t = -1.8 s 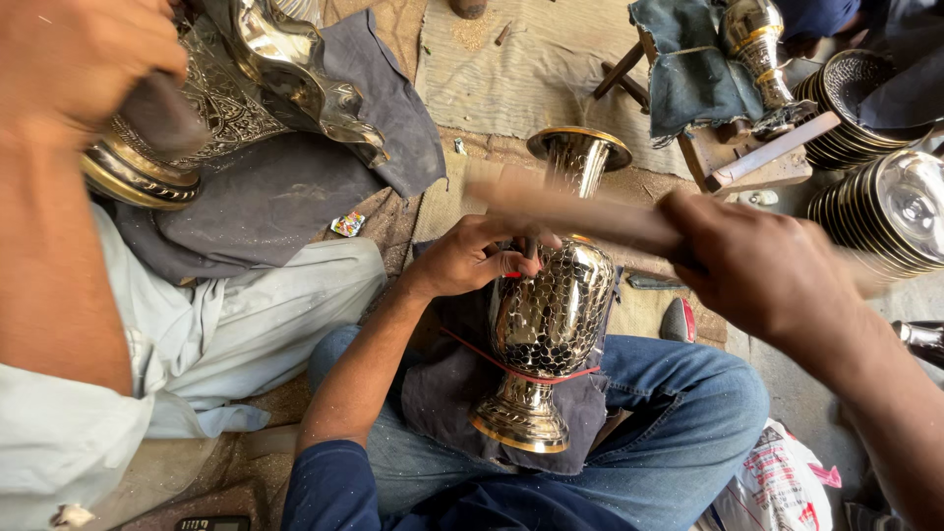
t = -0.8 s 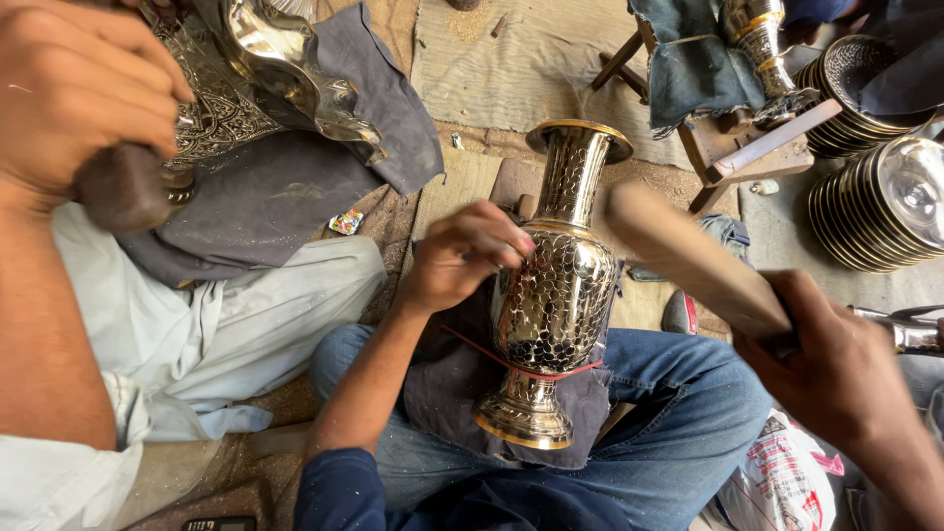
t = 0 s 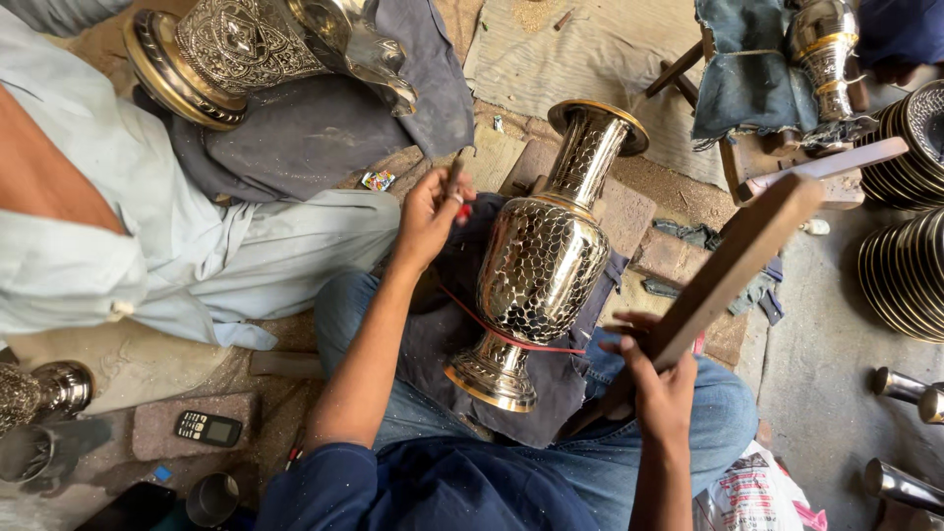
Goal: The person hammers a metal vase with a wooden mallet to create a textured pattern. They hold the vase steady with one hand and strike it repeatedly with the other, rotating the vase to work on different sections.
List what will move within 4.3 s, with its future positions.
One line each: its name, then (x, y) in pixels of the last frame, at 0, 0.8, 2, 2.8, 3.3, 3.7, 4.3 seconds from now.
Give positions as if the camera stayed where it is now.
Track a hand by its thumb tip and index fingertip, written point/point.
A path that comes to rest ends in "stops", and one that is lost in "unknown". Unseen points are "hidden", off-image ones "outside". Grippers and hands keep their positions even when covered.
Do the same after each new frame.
long wooden mallet stick: (715, 288) (657, 283) (652, 297) (703, 393) (645, 413) (631, 433) (585, 417)
small metal chisel: (453, 181) (494, 220) (479, 231) (513, 331) hidden hidden hidden
left hand: (465, 192)/(471, 175) (514, 223)/(515, 201) (505, 240)/(498, 210) (527, 345)/(533, 319) (529, 352)/(545, 341) (512, 356)/(533, 347) (525, 371)/(541, 364)
right hand: (629, 341)/(628, 318) (619, 309)/(607, 296) (614, 315)/(600, 296) (615, 435)/(634, 412) (686, 474)/(714, 455) (653, 468)/(680, 463) (643, 463)/(659, 451)

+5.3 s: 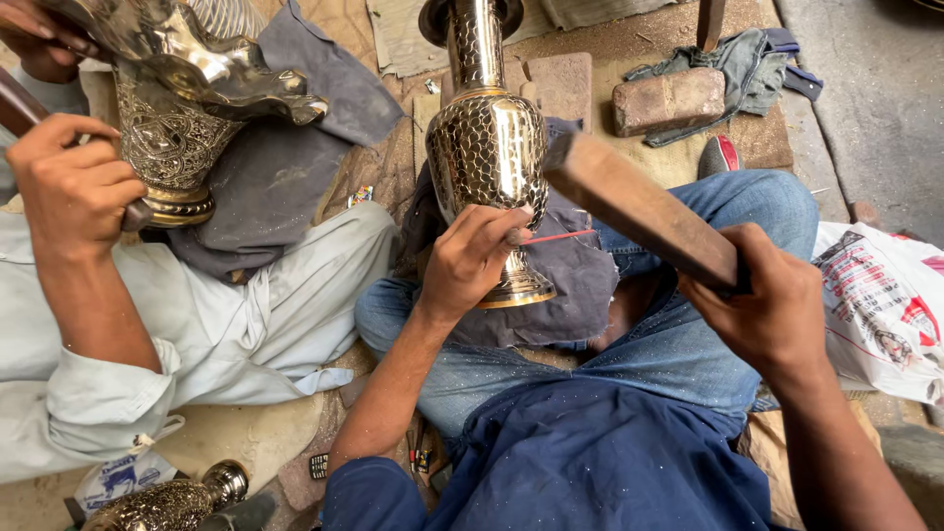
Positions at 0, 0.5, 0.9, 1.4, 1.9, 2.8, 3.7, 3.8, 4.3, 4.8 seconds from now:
long wooden mallet stick: (664, 224) (604, 274) (638, 280) (630, 276) (637, 264) (664, 282) (777, 320) (686, 293) (671, 305) (733, 334)
small metal chisel: (516, 235) (519, 238) (522, 241) hidden hidden hidden (535, 248) (534, 248) (529, 250) (536, 247)
left hand: (527, 237)/(524, 215) (533, 241)/(537, 221) (532, 243)/(537, 220) (532, 241)/(540, 217) (529, 244)/(539, 221) stops
right hand: (680, 272)/(717, 247) (662, 273)/(668, 251) (665, 276)/(673, 246) (664, 255)/(681, 243) (682, 265)/(684, 244) (696, 268)/(710, 264) (718, 314)/(726, 279) (715, 297)/(730, 286) (705, 313)/(721, 292) (712, 302)/(734, 287)

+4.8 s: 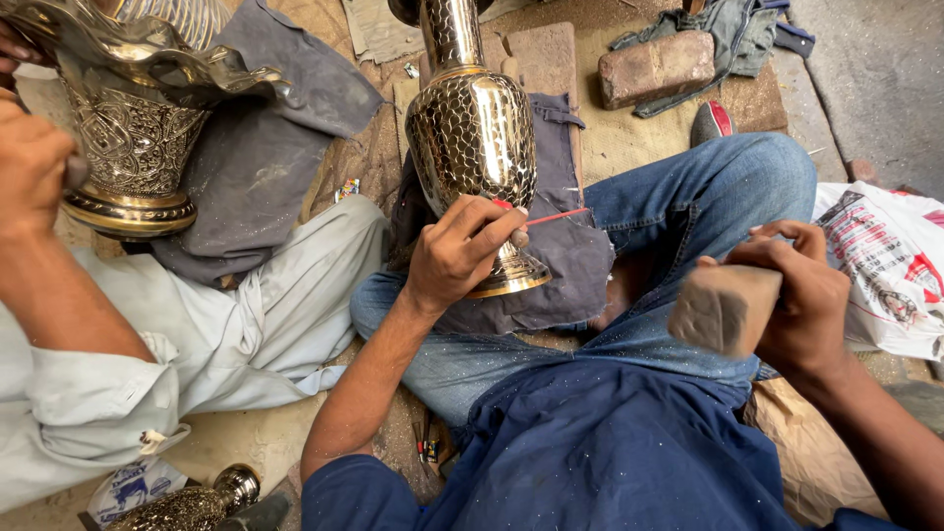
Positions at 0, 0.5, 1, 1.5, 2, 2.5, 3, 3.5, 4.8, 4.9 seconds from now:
long wooden mallet stick: (730, 305) (695, 285) (682, 278) (678, 282) (668, 213) (593, 241) (594, 250) (617, 238) (647, 228) (635, 226)
small metal chisel: (518, 236) (523, 238) (520, 236) (534, 238) (492, 232) hidden hidden hidden (508, 235) (509, 235)
left hand: (506, 232)/(523, 213) (503, 234)/(530, 209) (500, 230)/(539, 211) (504, 228)/(551, 216) (496, 233)/(495, 209) (499, 230)/(502, 207) (503, 238)/(504, 214) stops
right hand: (706, 274)/(727, 257) (705, 290)/(722, 271) (709, 289)/(727, 272) (704, 284)/(725, 266) (665, 259)/(695, 239) (630, 243)/(631, 217) (633, 244)/(633, 223) (649, 227)/(648, 209) (658, 228)/(675, 188) (667, 235)/(667, 201)

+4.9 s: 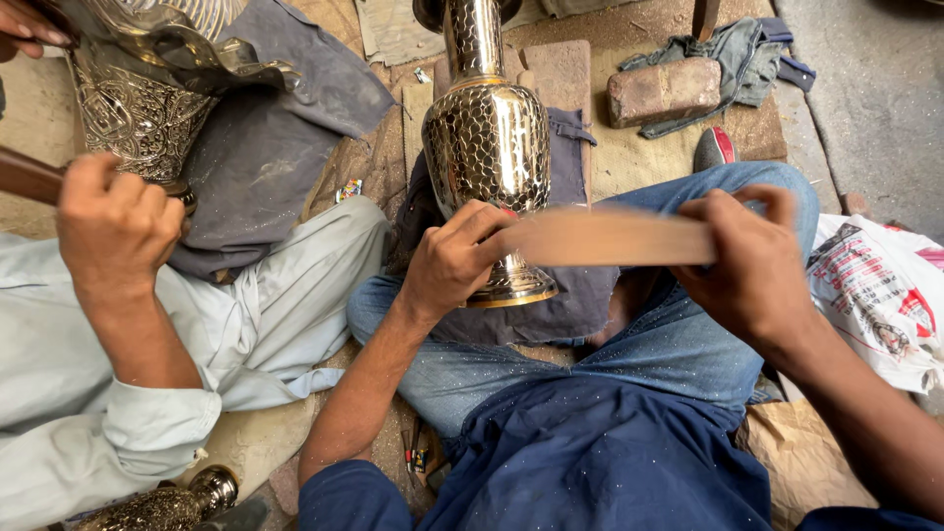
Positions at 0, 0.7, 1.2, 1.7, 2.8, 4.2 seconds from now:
long wooden mallet stick: (649, 239) (676, 248) (711, 208) (745, 138) (602, 88) (655, 76)
small metal chisel: (527, 239) (534, 239) (290, 168) (427, 172) (465, 154) (473, 147)
left hand: (513, 245)/(526, 219) (517, 233)/(548, 216) (329, 170)/(307, 146) (447, 176)/(436, 162) (478, 166)/(460, 138) (480, 171)/(475, 128)
right hand: (679, 250)/(684, 217) (699, 257)/(698, 245) (719, 256)/(738, 232) (669, 223)/(685, 196) (656, 95)/(646, 26) (691, 132)/(683, 71)

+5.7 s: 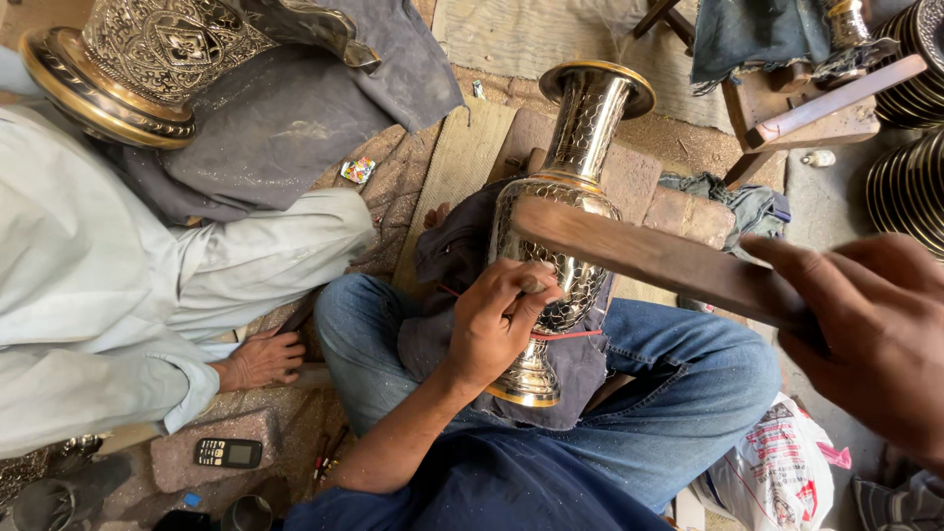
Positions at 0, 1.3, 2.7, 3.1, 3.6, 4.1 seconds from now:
long wooden mallet stick: (708, 277) (680, 284) (755, 284) (842, 212) (621, 252) (643, 290)
left hand: (555, 289)/(547, 271) (561, 292)/(559, 278) (556, 302)/(560, 286) (550, 299)/(551, 277) (555, 306)/(559, 289) (557, 299)/(560, 283)
right hand: (764, 324)/(762, 241) (731, 333)/(759, 270) (796, 377)/(826, 318) (665, 338)/(694, 284) (711, 338)/(721, 277) (715, 333)/(736, 264)

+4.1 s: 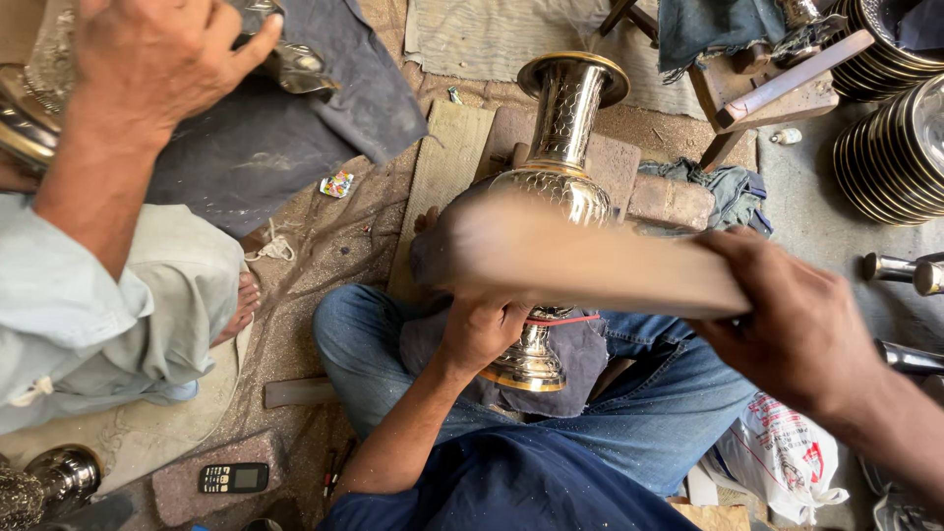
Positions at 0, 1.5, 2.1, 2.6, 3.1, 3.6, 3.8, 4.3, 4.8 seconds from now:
long wooden mallet stick: (619, 270) (702, 245) (590, 325) (623, 305) (652, 302) (888, 340) (669, 328) (646, 311) (693, 339)
left hand: (540, 288)/(541, 272) (544, 306)/(552, 294) (546, 316)/(550, 290) (541, 299)/(540, 274) (545, 296)/(548, 283) (556, 307)/(561, 290) (547, 309)/(558, 279) (548, 302)/(554, 287) (552, 307)/(556, 290)
right hand: (689, 302)/(701, 235) (754, 333)/(779, 261) (667, 341)/(670, 291) (712, 342)/(729, 305) (740, 357)/(760, 343) (721, 334)/(756, 300) (699, 347)/(716, 313) (703, 347)/(725, 331) (720, 370)/(742, 343)

